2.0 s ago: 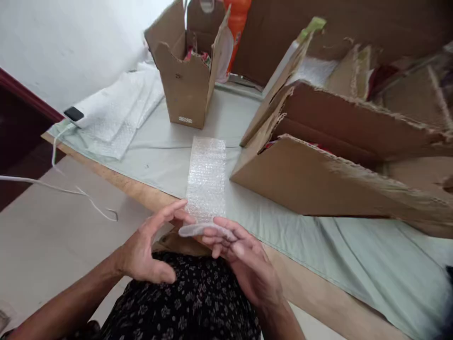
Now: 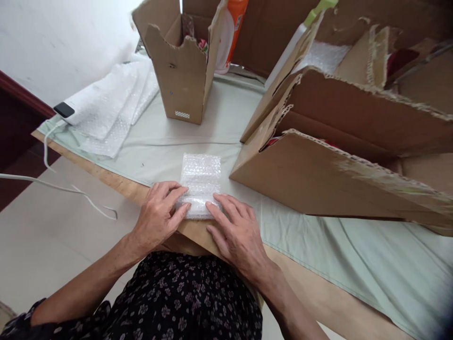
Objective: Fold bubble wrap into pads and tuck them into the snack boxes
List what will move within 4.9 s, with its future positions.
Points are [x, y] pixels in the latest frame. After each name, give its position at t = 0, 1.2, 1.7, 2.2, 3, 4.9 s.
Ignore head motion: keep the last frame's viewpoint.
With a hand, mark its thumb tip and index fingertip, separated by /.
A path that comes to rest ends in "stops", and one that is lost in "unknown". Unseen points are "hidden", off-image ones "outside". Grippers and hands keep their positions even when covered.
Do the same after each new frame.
bubble wrap sheet: [200, 187] [256, 265] outside outside [388, 188] [388, 188]
cardboard box with red snack bags: [343, 156] [343, 156] [343, 156] [335, 163] [323, 171] [232, 123]
left hand: [186, 201]/[189, 190] [236, 260]/[265, 254] [284, 179]/[300, 110] unknown
right hand: [212, 220]/[205, 205] [250, 290]/[279, 224] outside [362, 176]/[365, 184] [383, 228]/[368, 228] [236, 178]/[241, 172]

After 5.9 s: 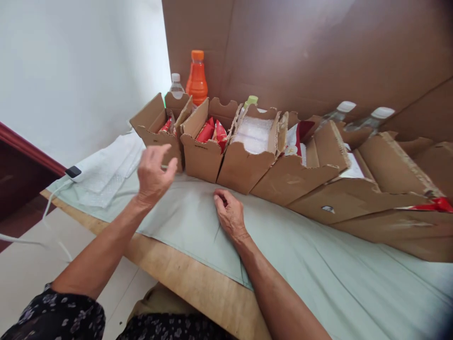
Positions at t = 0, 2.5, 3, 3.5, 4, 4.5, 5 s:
bubble wrap sheet: hidden hidden [99, 167] [185, 336] [284, 337] outside outside
left hand: [175, 159]/[172, 144] [112, 177]/[108, 167] [91, 169]/[95, 169] [181, 306]/[175, 306] [239, 293]/[226, 294] outside outside/[287, 314]

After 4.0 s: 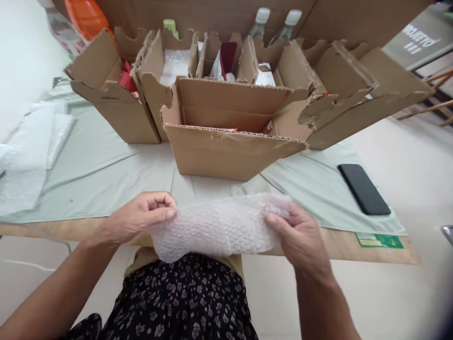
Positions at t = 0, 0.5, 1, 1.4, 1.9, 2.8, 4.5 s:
labelled cardboard box with snack bags: [230, 132] [230, 132] [230, 132] [230, 132] [230, 132] [230, 132] [237, 124]
bubble wrap sheet: [219, 227] [245, 229] [254, 215] [254, 211] [255, 212] [262, 220] [307, 118]
left hand: [181, 214]/[175, 220] [231, 243]/[235, 238] [230, 241]/[231, 215] [240, 241]/[250, 237] [241, 234]/[250, 237] [258, 236]/[271, 232] [196, 145]/[207, 129]
right hand: [262, 214]/[258, 206] [284, 201]/[292, 180] [265, 246]/[272, 228] [272, 237]/[290, 217] [259, 253]/[256, 239] [281, 243]/[276, 231] [343, 89]/[331, 86]

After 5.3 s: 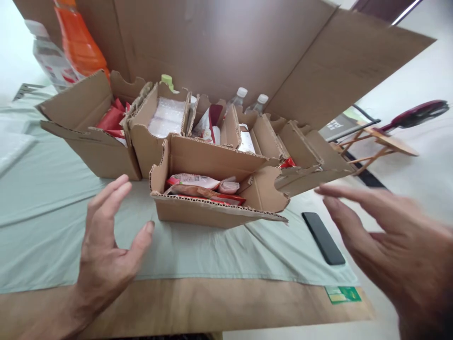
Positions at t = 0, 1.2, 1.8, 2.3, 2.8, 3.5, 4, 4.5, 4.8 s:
labelled cardboard box with snack bags: [216, 187] [211, 272] [61, 179] outside outside outside stops
left hand: [150, 222]/[126, 183] [134, 283]/[132, 237] unknown

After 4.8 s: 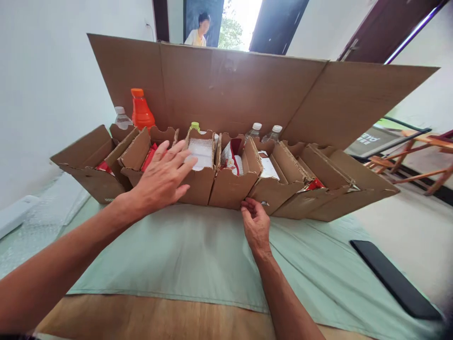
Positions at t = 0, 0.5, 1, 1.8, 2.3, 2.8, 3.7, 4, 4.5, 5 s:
cardboard box with maroon and white packet: [235, 172] [237, 172] [226, 173] stops
cardboard box with white packet: [273, 178] [273, 178] [273, 178] [261, 181] [258, 176] stops
cardboard box with clear red-trimmed snack bag: [311, 182] [311, 182] [311, 182] [311, 182] [311, 182] [300, 190] [296, 186] stops
cardboard box with white contents: [354, 187] [354, 187] [354, 187] [354, 187] [354, 187] [354, 187] [342, 193] [339, 192] [335, 195] [330, 192]
left hand: [184, 183]/[198, 163] [209, 176]/[216, 173] [203, 178]/[203, 178] [247, 184]/[248, 185] [302, 201]/[313, 186] [293, 197]/[291, 193] [335, 194]/[337, 191] [352, 203]/[344, 202] [349, 201]/[348, 202] [362, 204]/[365, 201]
right hand: [241, 205]/[241, 198] [235, 210]/[241, 196] [225, 210]/[232, 194] [263, 214]/[267, 198] [326, 228]/[327, 214] [301, 221]/[305, 206] [336, 216]/[333, 204] [340, 218]/[334, 207] [338, 219]/[332, 211] [330, 221]/[326, 213]

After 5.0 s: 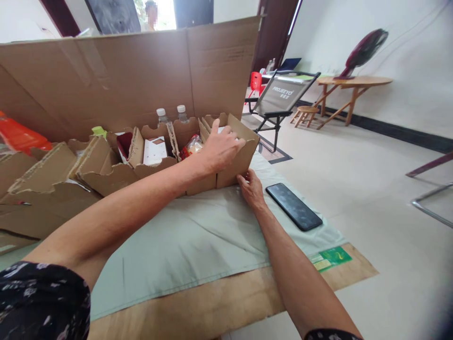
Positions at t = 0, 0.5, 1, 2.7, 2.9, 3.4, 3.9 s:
folded bubble wrap piece: hidden hidden hidden hidden [232, 135] [166, 231] [128, 301]
left hand: [234, 153]/[241, 150] [159, 202]/[163, 193] [174, 209]/[180, 201] [188, 239]/[191, 240] [187, 241]/[192, 239] [149, 243]/[173, 223] [119, 292]/[152, 256]

